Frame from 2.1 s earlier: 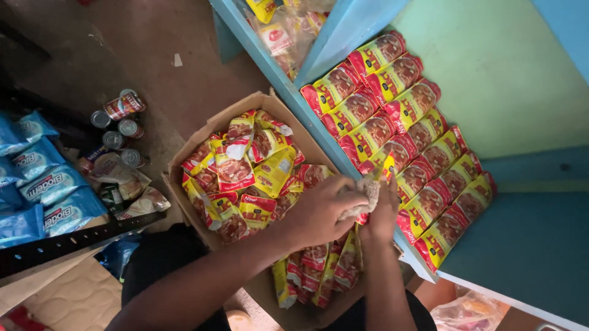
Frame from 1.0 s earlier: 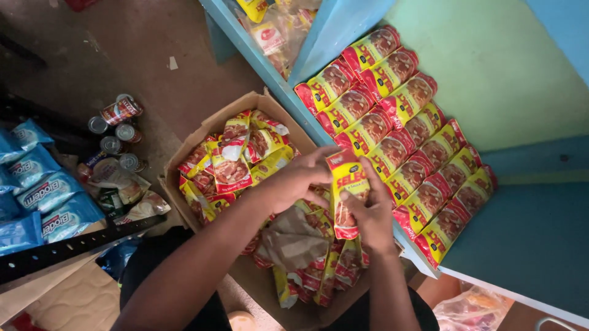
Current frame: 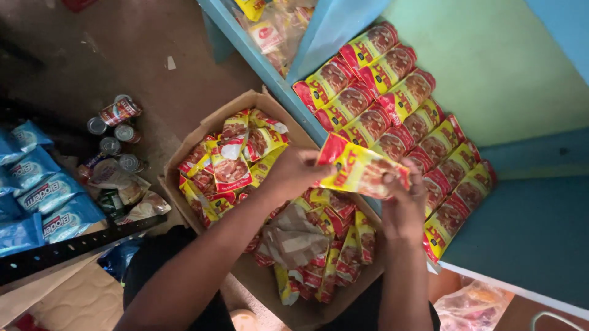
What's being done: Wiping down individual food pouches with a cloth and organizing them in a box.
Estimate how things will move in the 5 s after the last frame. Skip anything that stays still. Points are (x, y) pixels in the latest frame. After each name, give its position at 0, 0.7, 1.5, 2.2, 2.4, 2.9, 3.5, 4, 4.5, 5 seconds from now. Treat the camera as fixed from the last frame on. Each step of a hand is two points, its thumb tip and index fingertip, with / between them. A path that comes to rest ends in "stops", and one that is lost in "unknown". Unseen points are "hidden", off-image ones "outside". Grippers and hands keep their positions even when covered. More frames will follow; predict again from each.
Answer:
red and yellow food pouch: (362, 169) (367, 182) (386, 188) (365, 208) (359, 207) (362, 200) (357, 207) (380, 200) (363, 198) (376, 187)
left hand: (330, 170)/(329, 169) (344, 189)/(336, 187) (365, 201)/(360, 188) (359, 210)/(372, 196) (357, 205)/(373, 196) (350, 201)/(363, 194) (346, 203)/(346, 201) (360, 211)/(364, 189) (361, 197)/(346, 195) (373, 196)/(362, 180)
right hand: (385, 175)/(403, 158) (416, 180)/(418, 174) (427, 191)/(434, 190) (370, 218)/(381, 211) (377, 214)/(378, 214) (376, 209)/(374, 210) (349, 226)/(361, 196) (412, 189)/(411, 190) (379, 182)/(374, 186) (398, 176)/(396, 171)

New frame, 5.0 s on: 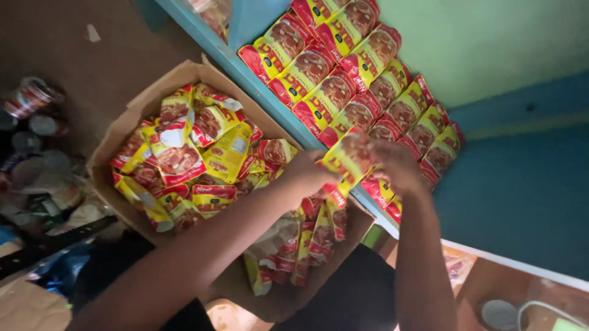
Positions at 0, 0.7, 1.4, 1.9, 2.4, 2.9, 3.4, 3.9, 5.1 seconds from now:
beige cloth: (274, 237) (274, 237) (274, 237) (271, 202) (293, 162) (281, 162) (268, 151) (268, 156) (267, 178)
red and yellow food pouch: (347, 163) (376, 84) (377, 78) (386, 76) stops
red and yellow food pouch: (338, 221) (338, 221) (338, 221) (338, 221) (338, 221) (338, 221) (334, 210) (328, 195) (300, 170)
left hand: (342, 177)/(330, 160) (370, 99)/(367, 90) (347, 115)/(354, 113) (302, 224)/(303, 212) (294, 168)/(286, 140) (274, 137)/(263, 127) (255, 137)/(250, 118) (271, 139)/(263, 126) (284, 139)/(287, 138)
right hand: (367, 151)/(365, 145) (386, 87)/(392, 72) (369, 93)/(384, 71) (308, 169)/(316, 140) (312, 186)/(309, 163) (316, 176)/(305, 176) (337, 216)/(338, 211) (332, 210)/(327, 177) (297, 189)/(293, 157)

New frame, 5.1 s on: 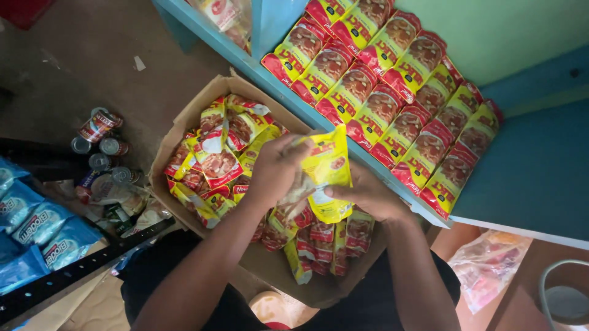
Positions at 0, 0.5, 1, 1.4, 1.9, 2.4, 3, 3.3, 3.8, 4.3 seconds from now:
beige cloth: (297, 184) (331, 162) (337, 163) (343, 166) (309, 151) (343, 177) (340, 177) (358, 207) (314, 173) (304, 150)
red and yellow food pouch: (329, 175) (333, 166) (327, 150) (331, 150) (319, 171) (329, 164) (323, 175) (327, 169) (327, 177) (321, 180)
left hand: (311, 147)/(314, 145) (335, 173)/(322, 121) (325, 175)/(341, 147) (350, 185)/(354, 160) (306, 154)/(309, 121) (334, 187)/(350, 170) (325, 197)/(346, 182) (337, 224)/(356, 209) (310, 186)/(322, 170) (296, 167)/(308, 150)
right hand: (327, 194)/(321, 162) (352, 155)/(326, 151) (348, 166)/(331, 159) (368, 157)/(328, 148) (338, 171)/(310, 159) (367, 154)/(332, 148) (372, 161)/(328, 150) (379, 151)/(327, 145) (378, 157)/(316, 150) (366, 162)/(317, 153)

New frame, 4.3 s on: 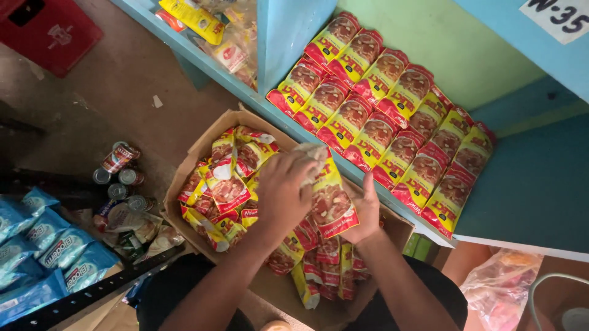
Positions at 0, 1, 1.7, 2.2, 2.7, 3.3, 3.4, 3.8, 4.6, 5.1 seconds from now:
beige cloth: (312, 164) (334, 208) (337, 207) (312, 181) (304, 172) (311, 166) (302, 167) (333, 173) (338, 183) (310, 184)
red and yellow food pouch: (329, 195) (353, 168) (357, 171) (338, 181) (332, 192) (338, 190) (337, 188) (347, 176) (336, 190) (331, 197)
left hand: (305, 182)/(316, 165) (333, 203)/(325, 178) (342, 202)/(332, 178) (330, 175)/(315, 161) (316, 170)/(302, 149) (326, 173)/(302, 140) (313, 166)/(289, 141) (345, 189)/(351, 163) (344, 201)/(337, 161) (311, 165)/(308, 158)
right hand: (371, 176)/(324, 170) (383, 169)/(363, 151) (382, 167)/(360, 156) (358, 179)/(338, 161) (332, 186)/(325, 157) (349, 163)/(338, 171) (350, 166)/(346, 179) (341, 179)/(328, 181) (343, 177)/(333, 175) (349, 181)/(331, 179)

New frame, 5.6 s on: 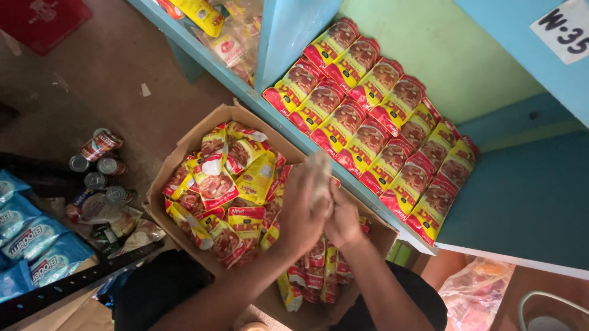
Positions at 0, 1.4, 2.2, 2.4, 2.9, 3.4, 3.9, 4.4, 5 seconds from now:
beige cloth: (319, 179) (293, 178) (285, 184) (286, 180) (297, 177) (287, 162) (333, 233) (333, 251) (322, 227)
red and yellow food pouch: hidden (303, 219) (295, 229) (296, 227) (321, 189) (341, 193) (359, 220) (359, 223) (341, 190)
left hand: (328, 193)/(321, 163) (292, 169)/(284, 152) (273, 167)/(267, 159) (277, 165)/(275, 157) (285, 157)/(281, 140) (265, 142)/(262, 126) (354, 222)/(359, 188) (360, 242)/(355, 214) (344, 197)/(337, 180)
right hand: (332, 182)/(318, 180) (309, 193)/(294, 182) (288, 216)/(295, 191) (301, 212)/(293, 196) (323, 204)/(318, 196) (358, 194)/(350, 189) (366, 197)/(364, 211) (358, 185)/(364, 186) (332, 186)/(342, 153)

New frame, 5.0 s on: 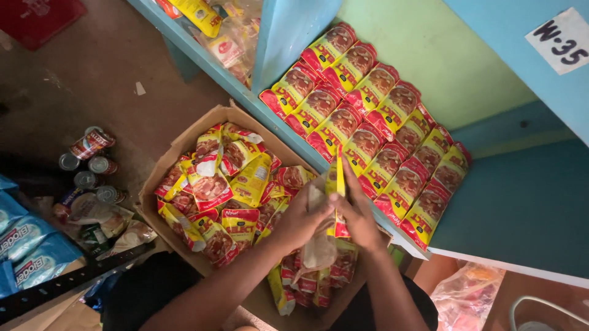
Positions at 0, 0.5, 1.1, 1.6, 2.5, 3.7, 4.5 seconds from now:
beige cloth: (318, 230) (331, 202) (344, 212) (306, 201) (327, 202) (315, 216) (310, 190)
red and yellow food pouch: (338, 193) (342, 194) (347, 188) (336, 196) (327, 200) (345, 193) (345, 192)
left hand: (341, 201)/(334, 183) (334, 208)/(340, 179) (344, 230)/(356, 205) (314, 184)/(323, 166) (321, 217)/(335, 203) (321, 208)/(330, 188) (310, 184)/(318, 162)
right hand: (329, 190)/(339, 156) (370, 173)/(327, 177) (378, 173)/(335, 167) (352, 189)/(331, 178) (349, 183)/(319, 188) (364, 194)/(347, 176) (366, 190)/(344, 170)

